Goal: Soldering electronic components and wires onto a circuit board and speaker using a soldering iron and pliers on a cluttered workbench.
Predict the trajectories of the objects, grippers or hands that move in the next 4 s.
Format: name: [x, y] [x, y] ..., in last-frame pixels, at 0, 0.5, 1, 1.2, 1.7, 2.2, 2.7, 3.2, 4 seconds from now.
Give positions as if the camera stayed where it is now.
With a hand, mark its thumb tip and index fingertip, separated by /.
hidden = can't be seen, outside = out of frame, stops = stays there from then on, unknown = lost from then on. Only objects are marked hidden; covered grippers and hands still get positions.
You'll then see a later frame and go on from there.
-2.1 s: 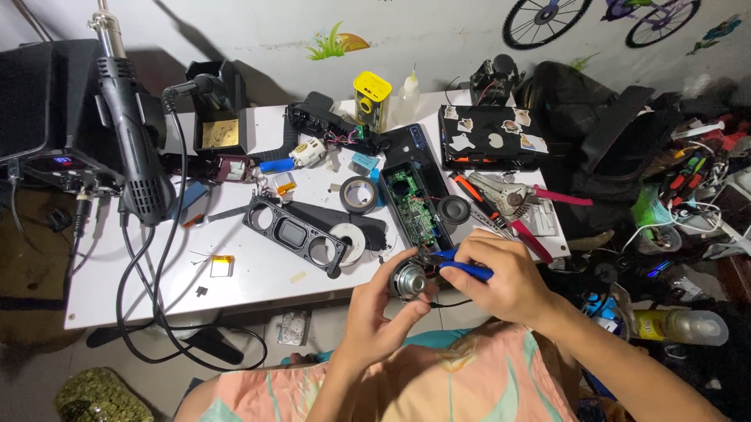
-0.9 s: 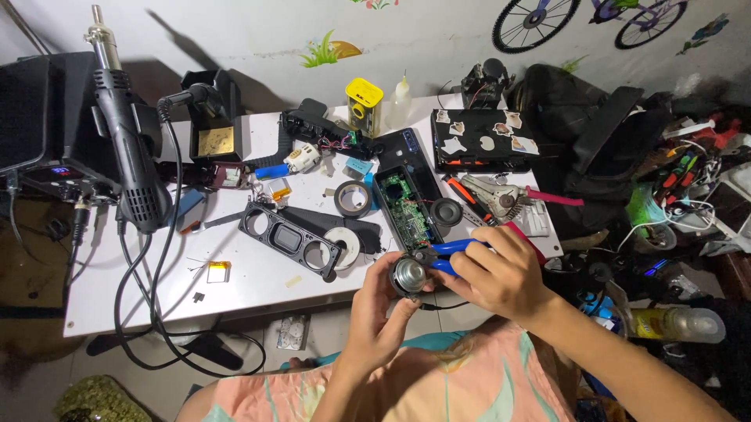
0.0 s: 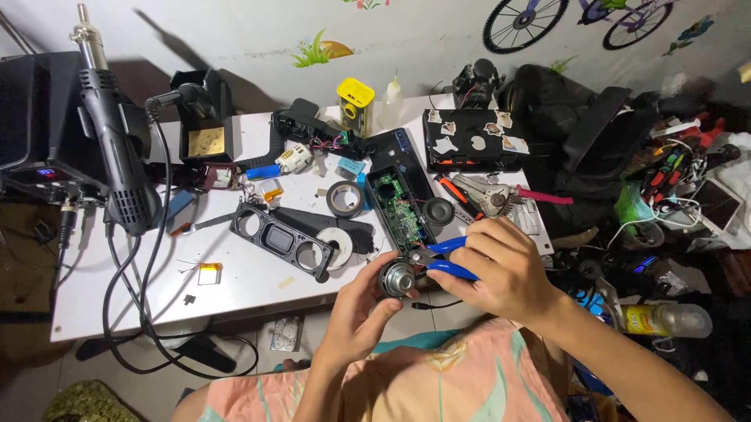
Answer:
blue-handled cutting pliers: [444, 257] [439, 261] [435, 271] [435, 261] [437, 254] [451, 249] [455, 260] [442, 265] [447, 265]
left hand: [399, 302]/[397, 255] [398, 296]/[396, 259] [396, 289]/[393, 267] [402, 296]/[393, 261] [404, 286]/[396, 253] [396, 286]/[389, 251] [399, 291]/[398, 260] stops
right hand: [430, 269]/[459, 263] [422, 270]/[463, 272] [418, 280]/[454, 280] [422, 275]/[461, 274] [423, 269]/[461, 268] [433, 268]/[460, 255] [436, 269]/[465, 261] [439, 272]/[466, 268] [435, 272]/[467, 271]

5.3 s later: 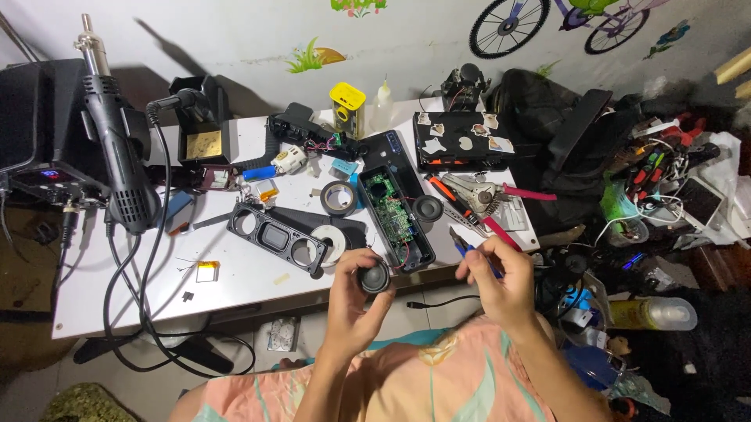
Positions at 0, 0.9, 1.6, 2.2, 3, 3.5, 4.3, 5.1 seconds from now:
small round speaker driver: [372, 277] [367, 274] [370, 287] [367, 297] [363, 284] [366, 281] [370, 272] [371, 280]
blue-handled cutting pliers: [472, 252] [479, 271] [458, 249] [467, 246] stops
black soldering iron: [174, 102] [174, 102] [174, 102] [166, 104] [411, 290] [465, 328] [493, 267] [484, 242]
left hand: [388, 287]/[373, 261] [363, 275]/[387, 264] [397, 285]/[381, 270] [380, 290]/[378, 286] [386, 284]/[374, 266] [385, 288]/[380, 261] [376, 271]/[386, 264] [390, 255]/[385, 253]
right hand: [470, 253]/[468, 273] [479, 270]/[480, 274] [450, 249]/[450, 245] [175, 131]/[160, 84] [408, 316]/[409, 292] [478, 341]/[473, 327] [494, 279]/[495, 274] [491, 251]/[482, 243]

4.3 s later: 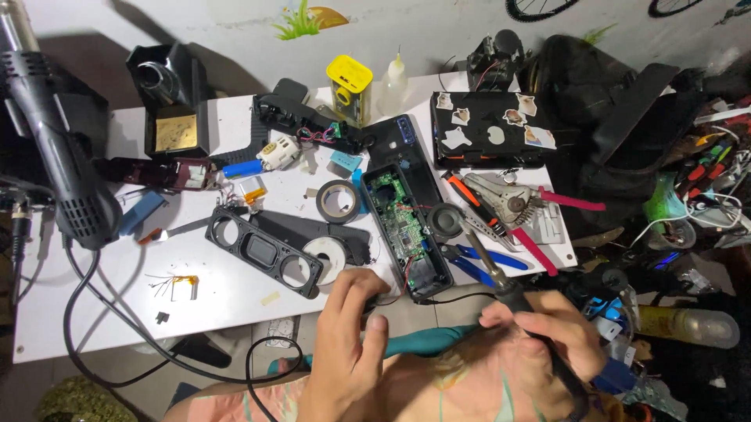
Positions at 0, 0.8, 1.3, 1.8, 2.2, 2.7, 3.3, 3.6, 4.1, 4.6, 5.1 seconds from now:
small round speaker driver: [368, 308] [370, 312] [372, 314] [380, 310] [378, 304] [376, 295] [374, 285] [372, 285] [368, 287] [363, 287] [387, 280]
black soldering iron: [526, 314] [513, 270] [455, 281] [452, 270] [457, 265] [461, 256] [433, 279] [484, 267] [487, 273] [441, 264] [438, 247]
left hand: [376, 313]/[389, 293] [394, 277]/[389, 273] [383, 296]/[387, 298] [390, 296]/[399, 297] [390, 294]/[400, 296] [392, 284]/[396, 279] [367, 288]/[369, 287] [366, 289]/[360, 290] [368, 286]/[370, 286] [351, 291]/[353, 299] [383, 284]/[380, 286]
right hand: [529, 335]/[527, 320] [522, 286]/[509, 271] [421, 305]/[438, 299] [421, 281]/[441, 286] [438, 279]/[443, 290] [433, 280]/[447, 274] [414, 298]/[416, 285] [479, 307]/[474, 278] [492, 316]/[478, 288] [418, 290]/[418, 283] [405, 257]/[421, 263]

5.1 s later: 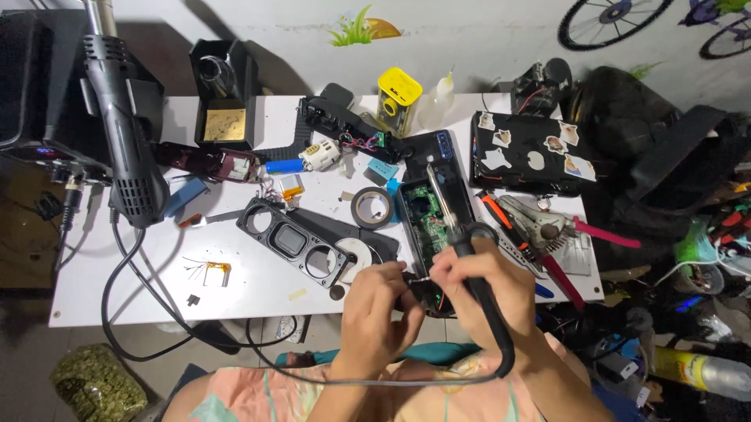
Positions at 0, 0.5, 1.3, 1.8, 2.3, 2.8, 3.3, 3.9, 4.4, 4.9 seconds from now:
black soldering iron: [472, 267] [477, 267] [567, 320] [550, 313] [539, 313] [536, 314] [534, 314] stops
left hand: [410, 296]/[405, 298] [424, 292]/[422, 292] [429, 305]/[423, 305] [429, 294]/[423, 298] [428, 290]/[423, 294] [427, 290]/[421, 294] [427, 291]/[421, 296] [426, 291]/[419, 297] stops
right hand: [436, 273]/[452, 280] [449, 267]/[459, 281] [584, 332]/[582, 315] [563, 310]/[552, 304] [548, 312]/[541, 303] [546, 316]/[538, 306] [544, 318]/[535, 307] [540, 319]/[531, 310] stops

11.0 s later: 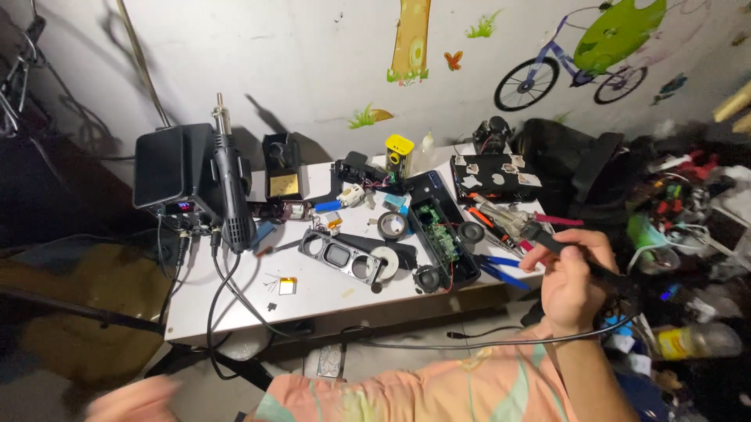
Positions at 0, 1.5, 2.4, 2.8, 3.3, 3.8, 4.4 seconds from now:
small round speaker driver: [428, 279] [430, 266] [429, 269] [430, 266] [431, 262] [433, 275] [430, 273]
black soldering iron: [563, 251] [527, 293] [528, 294] [529, 294] [529, 294] [541, 281] [532, 269]
right hand: [568, 250]/[559, 239] [533, 282]/[526, 291] [532, 283]/[526, 292] [532, 284]/[526, 291] [532, 284]/[527, 291] [543, 275]/[538, 279] [539, 262]/[529, 268]

